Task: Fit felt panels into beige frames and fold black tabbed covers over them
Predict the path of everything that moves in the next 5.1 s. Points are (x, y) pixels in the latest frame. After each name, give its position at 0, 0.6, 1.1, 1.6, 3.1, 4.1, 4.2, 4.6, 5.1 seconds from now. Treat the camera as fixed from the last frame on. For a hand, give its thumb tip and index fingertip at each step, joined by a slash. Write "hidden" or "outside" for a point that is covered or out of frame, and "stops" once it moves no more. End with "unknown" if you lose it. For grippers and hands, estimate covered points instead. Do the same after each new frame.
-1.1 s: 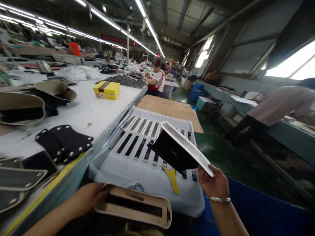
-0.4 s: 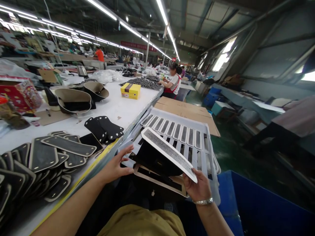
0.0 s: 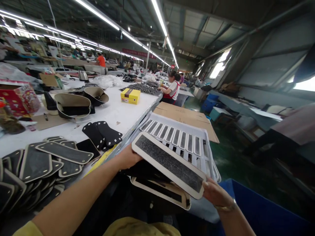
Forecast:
black bag liner with white-edged grey felt base: (167, 165) (166, 151) (167, 163) (166, 171) (163, 185) (160, 187) stops
left hand: (150, 154)/(151, 147) (164, 148)/(163, 141) (147, 186)/(158, 166) (144, 164)/(155, 150) (144, 189)/(145, 184) (137, 195)/(139, 196) (136, 196)/(138, 196) (134, 197)/(139, 194) (135, 194)/(139, 193)
right hand: (202, 181)/(188, 166) (195, 181)/(189, 148) (181, 180)/(182, 160) (179, 184)/(176, 166) (180, 200)/(176, 181) (182, 202)/(169, 182) (184, 202)/(170, 183) (184, 204)/(168, 185) (180, 202)/(167, 182)

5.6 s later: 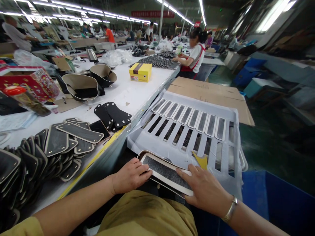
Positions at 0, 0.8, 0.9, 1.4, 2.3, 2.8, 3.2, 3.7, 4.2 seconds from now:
black bag liner with white-edged grey felt base: (167, 173) (163, 172) (163, 172) (165, 174) (160, 170) (167, 174) (167, 174) (167, 172) (165, 170)
black bag shell with beige rim: (163, 186) (160, 187) (160, 187) (163, 188) (167, 188) (171, 192) (169, 187) (167, 184) (164, 181)
left hand: (146, 177)/(152, 172) (142, 175)/(142, 177) (143, 174)/(142, 176) (149, 172)/(148, 170) (165, 190)/(170, 183) (165, 193)/(168, 187) (178, 193)/(191, 190) (181, 196)/(189, 190) (183, 198)/(199, 195)
right hand: (185, 192)/(177, 169) (181, 193)/(174, 170) (181, 193)/(173, 170) (179, 196)/(174, 171) (179, 191)/(174, 169) (198, 181)/(202, 187) (198, 184)/(199, 190) (202, 186)/(192, 171) (215, 198)/(213, 178)

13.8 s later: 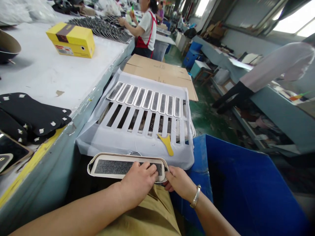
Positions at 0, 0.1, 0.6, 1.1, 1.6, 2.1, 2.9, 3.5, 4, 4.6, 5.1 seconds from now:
black bag liner with white-edged grey felt base: (127, 168) (126, 168) (127, 168) (126, 167) (127, 167) (127, 167) (126, 166) (125, 166) (125, 167) (135, 167) (134, 167)
black bag shell with beige rim: (127, 180) (126, 179) (126, 181) (125, 181) (126, 180) (125, 181) (125, 180) (125, 179) (124, 180) (134, 181) (130, 180)
left hand: (152, 182)/(157, 174) (152, 182)/(157, 174) (154, 180)/(158, 173) (153, 179)/(157, 172) (152, 180)/(157, 173) (152, 179)/(156, 173) (152, 179)/(155, 173) (152, 178)/(156, 172) (152, 178)/(155, 172) (120, 168)/(124, 157) (97, 157)/(101, 159)
right hand: (164, 173)/(164, 178) (164, 171)/(164, 177) (166, 169)/(166, 178) (165, 170)/(164, 179) (164, 168)/(166, 178) (163, 171)/(169, 181) (165, 167)/(166, 177) (159, 166)/(165, 175) (157, 166)/(165, 175) (155, 167)/(163, 175) (156, 168)/(160, 174)

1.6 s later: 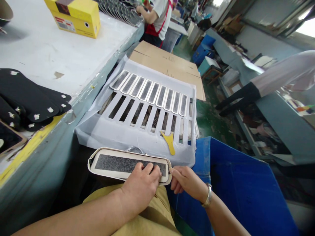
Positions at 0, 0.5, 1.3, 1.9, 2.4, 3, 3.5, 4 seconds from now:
black bag liner with white-edged grey felt base: (130, 166) (130, 166) (129, 165) (128, 165) (128, 165) (138, 166) stops
black bag shell with beige rim: (128, 180) (127, 180) (127, 179) (127, 179) (126, 179) (136, 181) (133, 181) (133, 184)
left hand: (157, 183)/(161, 175) (157, 182)/(160, 175) (157, 181)/(160, 175) (156, 181)/(160, 174) (156, 181)/(160, 174) (126, 171)/(130, 158) (99, 153)/(103, 155) (93, 167)/(100, 161)
right hand: (169, 170)/(170, 181) (168, 174)/(174, 186) (171, 170)/(170, 179) (165, 168)/(169, 178) (162, 168)/(170, 178) (160, 169)/(168, 177) (160, 170)/(164, 175) (165, 170)/(165, 169)

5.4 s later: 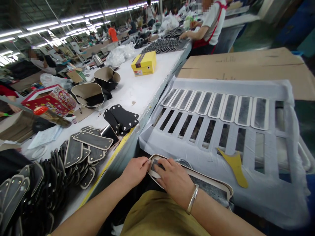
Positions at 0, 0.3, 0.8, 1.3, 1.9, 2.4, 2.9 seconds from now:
black bag liner with white-edged grey felt base: (191, 182) (192, 183) (193, 184) (191, 183) (194, 187) (184, 181) (180, 180)
black bag shell with beige rim: (187, 193) (188, 194) (189, 195) (187, 194) (189, 198) (180, 197) (178, 195)
left hand: (150, 160)/(147, 169) (149, 157)/(151, 166) (150, 168)/(153, 167) (150, 161)/(150, 166) (156, 162)/(149, 163) (155, 160)/(151, 161) (155, 163)/(150, 162)
right hand: (158, 178)/(154, 168) (159, 178)/(155, 169) (161, 180)/(159, 159) (161, 178)/(158, 159) (162, 177)/(159, 158) (183, 172)/(184, 151) (238, 202)/(241, 210)

